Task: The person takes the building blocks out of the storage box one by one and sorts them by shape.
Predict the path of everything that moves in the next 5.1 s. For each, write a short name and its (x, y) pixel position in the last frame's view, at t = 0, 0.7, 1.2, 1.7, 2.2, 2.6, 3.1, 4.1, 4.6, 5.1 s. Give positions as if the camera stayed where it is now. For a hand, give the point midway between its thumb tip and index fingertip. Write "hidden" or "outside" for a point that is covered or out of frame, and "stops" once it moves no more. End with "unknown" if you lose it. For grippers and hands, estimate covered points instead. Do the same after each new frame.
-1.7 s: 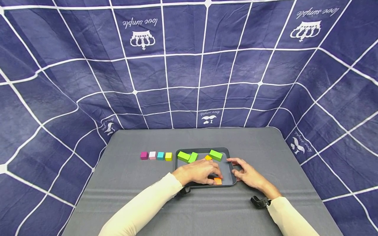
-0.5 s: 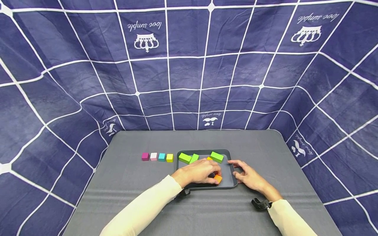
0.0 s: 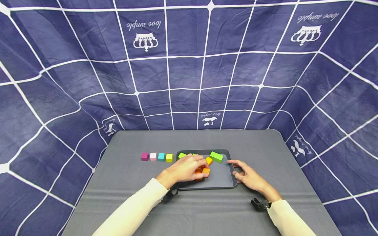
orange cube: (206, 172) (185, 165) (170, 160) (158, 158) (146, 154) (140, 153) (137, 153) stops
left hand: (206, 175) (183, 167) (169, 163) (156, 160) (143, 157) (137, 154) (132, 154) (134, 156) (134, 154) (146, 152)

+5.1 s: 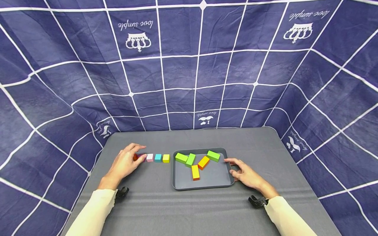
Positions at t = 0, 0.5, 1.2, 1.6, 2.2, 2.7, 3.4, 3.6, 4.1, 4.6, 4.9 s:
orange rectangular block: (196, 172) (196, 172) (196, 172) (196, 172) (196, 173) (194, 171) (185, 168) (181, 167) (172, 166) (167, 167) (166, 169)
left hand: (142, 153) (162, 158) (187, 170) (195, 174) (195, 174) (193, 173) (184, 169) (179, 168) (171, 168) (164, 168) (163, 170)

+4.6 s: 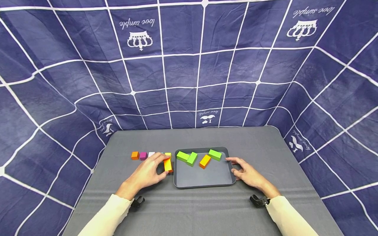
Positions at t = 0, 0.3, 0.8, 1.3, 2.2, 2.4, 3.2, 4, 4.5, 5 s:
left hand: (166, 167) (164, 169) (164, 171) (164, 172) (166, 166) (170, 164) (181, 161) (191, 159) (192, 161) (191, 162)

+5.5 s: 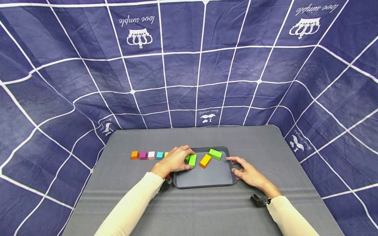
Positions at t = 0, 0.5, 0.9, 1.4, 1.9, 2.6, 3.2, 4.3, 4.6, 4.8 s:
green rectangular block: (193, 161) (193, 160) (192, 160) (191, 159) (188, 160) (180, 160) (173, 160) (160, 162) (158, 163) (157, 164)
left hand: (192, 162) (192, 162) (192, 162) (190, 162) (186, 162) (179, 163) (172, 163) (158, 165) (156, 166) (155, 167)

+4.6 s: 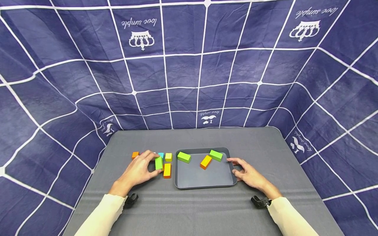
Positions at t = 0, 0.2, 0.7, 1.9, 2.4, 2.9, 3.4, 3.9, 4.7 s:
left hand: (157, 166) (156, 168) (155, 169) (160, 164) (177, 161) (185, 163) (188, 165) (188, 164) (185, 162)

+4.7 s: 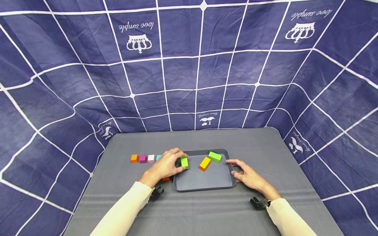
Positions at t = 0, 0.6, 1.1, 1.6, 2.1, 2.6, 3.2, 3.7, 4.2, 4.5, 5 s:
green rectangular block: (184, 163) (174, 163) (166, 164) (157, 165) (149, 168) stops
left hand: (184, 164) (174, 164) (164, 165) (155, 166) (147, 169) (144, 173) (145, 172) (158, 165) (187, 163) (201, 164) (206, 167)

